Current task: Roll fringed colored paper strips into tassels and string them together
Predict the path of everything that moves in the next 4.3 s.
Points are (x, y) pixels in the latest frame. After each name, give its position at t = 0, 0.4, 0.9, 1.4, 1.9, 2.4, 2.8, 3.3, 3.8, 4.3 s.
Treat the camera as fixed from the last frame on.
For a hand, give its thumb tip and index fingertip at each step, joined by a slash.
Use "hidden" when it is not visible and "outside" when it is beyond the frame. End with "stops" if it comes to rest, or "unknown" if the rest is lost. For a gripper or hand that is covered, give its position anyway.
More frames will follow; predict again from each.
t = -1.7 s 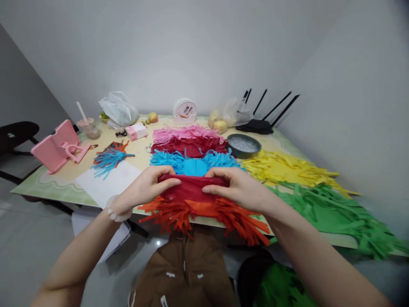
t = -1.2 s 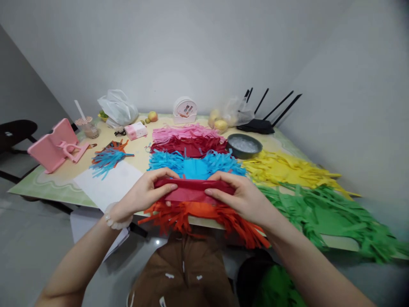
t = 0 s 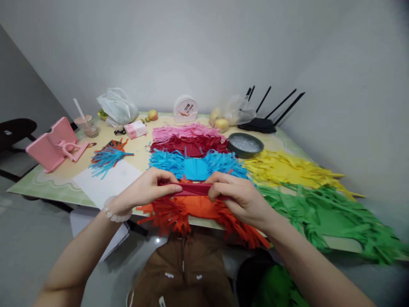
dark red fringed paper strip: (193, 189) (191, 191) (190, 186) (189, 189) (190, 187) (192, 186) (194, 202) (190, 194) (189, 188) (190, 189)
left hand: (185, 188)/(177, 196) (183, 192)/(182, 197) (172, 186)/(177, 191) (176, 188)/(181, 182) (180, 187)/(175, 188) (175, 191)/(179, 191) (185, 203)/(191, 202) (182, 198)/(187, 194) (180, 190)/(181, 192) (183, 189)/(184, 181)
right hand: (225, 194)/(214, 206) (201, 192)/(201, 196) (209, 190)/(204, 193) (208, 193)/(202, 194) (206, 188)/(204, 188) (207, 189)/(207, 191) (211, 205)/(200, 214) (210, 199)/(199, 202) (201, 191)/(196, 191) (201, 188)/(197, 191)

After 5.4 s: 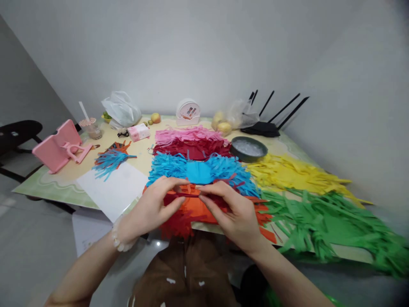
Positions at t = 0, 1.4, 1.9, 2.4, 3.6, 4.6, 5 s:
dark red fringed paper strip: (192, 196) (168, 188) (154, 199) (140, 211) (166, 230) (172, 228) (172, 228)
left hand: (185, 197)/(189, 191) (172, 171)/(175, 167) unknown
right hand: (203, 197)/(197, 193) (173, 174)/(169, 170) (237, 140)/(239, 138) (237, 135)/(236, 136) (171, 211)/(172, 207) (175, 204)/(177, 197) (174, 204)/(172, 204)

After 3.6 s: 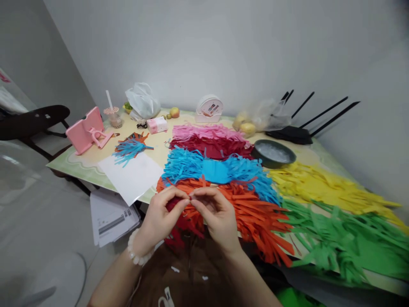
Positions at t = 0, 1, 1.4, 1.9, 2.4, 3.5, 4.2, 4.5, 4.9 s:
dark red fringed paper strip: (181, 218) (187, 218) (187, 217) (183, 215) (78, 152) (128, 150) stops
left hand: (187, 199)/(189, 203) (190, 198)/(191, 196) (189, 198)/(188, 194) (186, 192)/(184, 199) (95, 146)/(96, 146) (212, 134)/(211, 132) stops
right hand: (193, 200)/(193, 196) (195, 194)/(198, 189) (194, 194)/(192, 194) (189, 184)/(190, 189) (191, 195)/(186, 193) unknown

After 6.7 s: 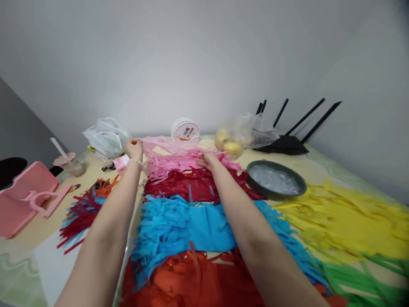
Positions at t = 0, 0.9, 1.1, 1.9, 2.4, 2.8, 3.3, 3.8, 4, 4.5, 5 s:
pink fringed paper strip: (165, 147) outside outside hidden hidden hidden hidden hidden hidden hidden hidden
left hand: (142, 137)/(140, 138) outside/(124, 303) outside outside unknown
right hand: (192, 150)/(193, 150) (156, 298)/(151, 291) outside unknown

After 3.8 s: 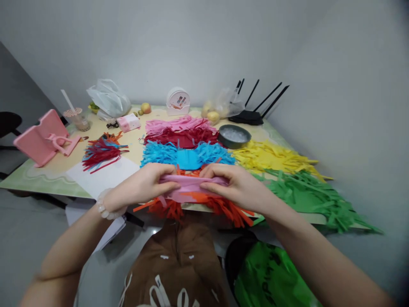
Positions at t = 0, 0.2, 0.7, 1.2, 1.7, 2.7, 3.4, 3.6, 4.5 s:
left hand: (181, 186)/(171, 190) (177, 178)/(170, 183) (175, 177)/(168, 184) (170, 181)/(173, 186) (178, 181)/(174, 176) (178, 181)/(173, 183) (183, 181)/(182, 185) (181, 180)/(187, 177) (185, 192)/(188, 195)
right hand: (199, 185)/(204, 191) (204, 181)/(208, 185) (206, 186)/(205, 183) (218, 184)/(210, 190) (211, 182)/(207, 179) (209, 184)/(207, 187) (205, 182)/(206, 186) (204, 181)/(201, 179) (205, 194)/(193, 201)

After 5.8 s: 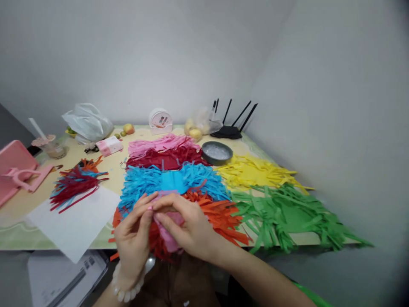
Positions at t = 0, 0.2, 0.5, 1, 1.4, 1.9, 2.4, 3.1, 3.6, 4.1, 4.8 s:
pink fringed paper strip: (167, 222) (143, 224) (142, 228) (139, 236) (136, 245) (123, 259) (127, 263) (122, 264) (60, 201) (117, 178) hidden
left hand: (148, 210)/(154, 206) (113, 215)/(120, 215) unknown
right hand: (160, 211)/(156, 210) (197, 153)/(194, 154) (204, 148)/(205, 147) (203, 148)/(204, 149) (153, 225)/(154, 223) (140, 240)/(140, 237) (143, 235)/(145, 235) (133, 238)/(133, 244) (162, 246)/(158, 245) (279, 176)/(273, 176) (279, 181)/(279, 177)

